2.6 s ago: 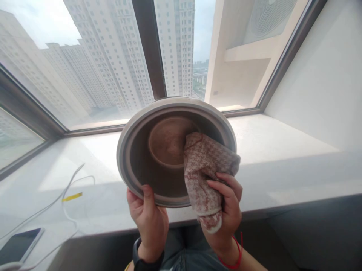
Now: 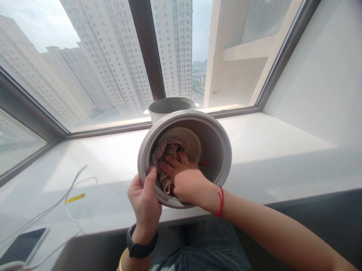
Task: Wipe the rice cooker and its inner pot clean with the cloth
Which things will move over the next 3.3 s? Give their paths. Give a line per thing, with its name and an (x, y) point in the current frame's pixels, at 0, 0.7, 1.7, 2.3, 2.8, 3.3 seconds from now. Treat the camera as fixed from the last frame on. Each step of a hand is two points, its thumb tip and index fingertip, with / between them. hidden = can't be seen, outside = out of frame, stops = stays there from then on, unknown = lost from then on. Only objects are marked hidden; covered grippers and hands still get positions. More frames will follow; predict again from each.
silver metal inner pot: (184, 158) (180, 159) (166, 162) (167, 164) (169, 161) (175, 141)
pink checked cloth: (168, 160) (175, 175) (242, 165) (264, 166) (250, 170) (195, 160)
left hand: (156, 169)/(156, 168) (151, 166)/(149, 173) (139, 157)/(137, 161) (138, 167)/(134, 166) (166, 177)/(164, 184) (167, 169)/(170, 175)
right hand: (169, 181)/(158, 162) (182, 185)/(173, 181) (243, 169)/(238, 166) (266, 164)/(269, 160) (256, 176)/(255, 173) (181, 199)/(173, 159)

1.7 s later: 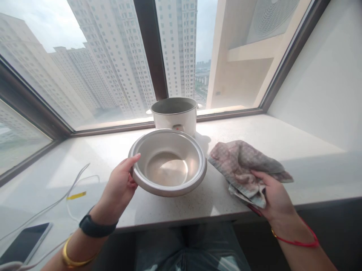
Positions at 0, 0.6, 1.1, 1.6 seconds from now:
silver metal inner pot: (168, 163) (168, 165) (171, 161) (177, 142)
pink checked cloth: (244, 167) (268, 169) (253, 173) (196, 161)
left hand: (141, 157)/(139, 161) (140, 166)/(136, 165) (167, 178)/(165, 185) (168, 170)/(171, 175)
right hand: (246, 171)/(241, 168) (270, 167)/(273, 163) (259, 179)/(258, 176) (182, 200)/(175, 160)

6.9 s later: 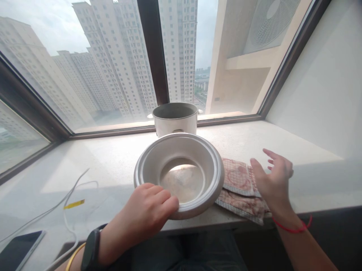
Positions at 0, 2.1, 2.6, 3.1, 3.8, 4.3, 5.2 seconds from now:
silver metal inner pot: (179, 175) (235, 122) stops
pink checked cloth: (240, 188) (240, 188) (228, 173) (231, 177) (191, 144) (193, 190) (153, 185)
white rice cooker body: (175, 120) (174, 121) hidden hidden (156, 156) (166, 155) (168, 148)
left hand: (169, 197)/(166, 210) (161, 115)/(163, 120) unknown

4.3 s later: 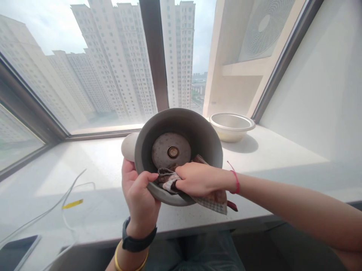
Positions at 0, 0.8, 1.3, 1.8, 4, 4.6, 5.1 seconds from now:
pink checked cloth: (195, 190) (160, 184) (189, 183) (198, 175) (170, 193) (194, 177) (208, 153)
white rice cooker body: (176, 154) (174, 151) (172, 154) (170, 155) (164, 151) (171, 154) (173, 153)
left hand: (155, 172)/(141, 153) (147, 159)/(137, 152) (144, 154)/(135, 142) (147, 146)/(139, 133) unknown
right hand: (177, 183)/(181, 187) (143, 215)/(150, 188) (205, 193)/(195, 183) (214, 173)/(208, 170) (183, 186)/(187, 190) (200, 166)/(205, 172) (208, 143)/(213, 148)

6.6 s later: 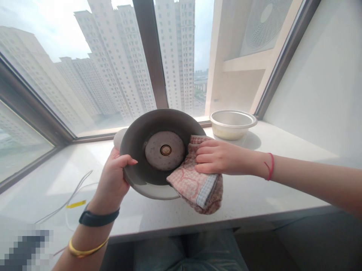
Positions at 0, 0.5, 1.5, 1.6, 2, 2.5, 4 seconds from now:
pink checked cloth: (197, 177) (186, 151) (174, 148) (175, 151) (162, 175) (204, 172) (198, 156)
white rice cooker body: (164, 153) (168, 155) (171, 155) (172, 155) (172, 153) (169, 150) (172, 149)
left hand: (137, 159)/(133, 140) (143, 160)/(137, 140) (149, 163)/(140, 143) (150, 163)/(140, 143) (150, 161)/(140, 144) (146, 156)/(136, 137) (158, 144)/(154, 142)
right hand: (200, 165)/(203, 169) (203, 141)/(199, 139) (186, 155)/(181, 153) (188, 161)/(185, 165) (178, 188)/(173, 190) (216, 177)/(210, 168) (196, 169)/(194, 155)

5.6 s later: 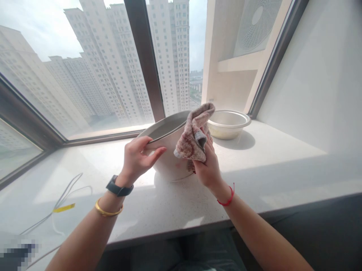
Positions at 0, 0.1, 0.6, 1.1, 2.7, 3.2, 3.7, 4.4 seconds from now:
pink checked cloth: (194, 135) (182, 141) (173, 112) (183, 140) hidden (150, 156) (162, 186) (243, 165)
white rice cooker body: (173, 148) (165, 142) (169, 148) (163, 139) (165, 144) (162, 131) (161, 136) (167, 141)
left hand: (165, 149)/(156, 149) (160, 150)/(152, 150) (156, 159)/(147, 154) (159, 154)/(153, 152) (160, 150)/(152, 146) (153, 126)/(145, 128) (151, 128)/(143, 130) (174, 144)/(165, 142)
right hand: (193, 152)/(192, 131) (185, 164)/(182, 140) (176, 131)/(171, 115) (180, 161)/(181, 137) unknown

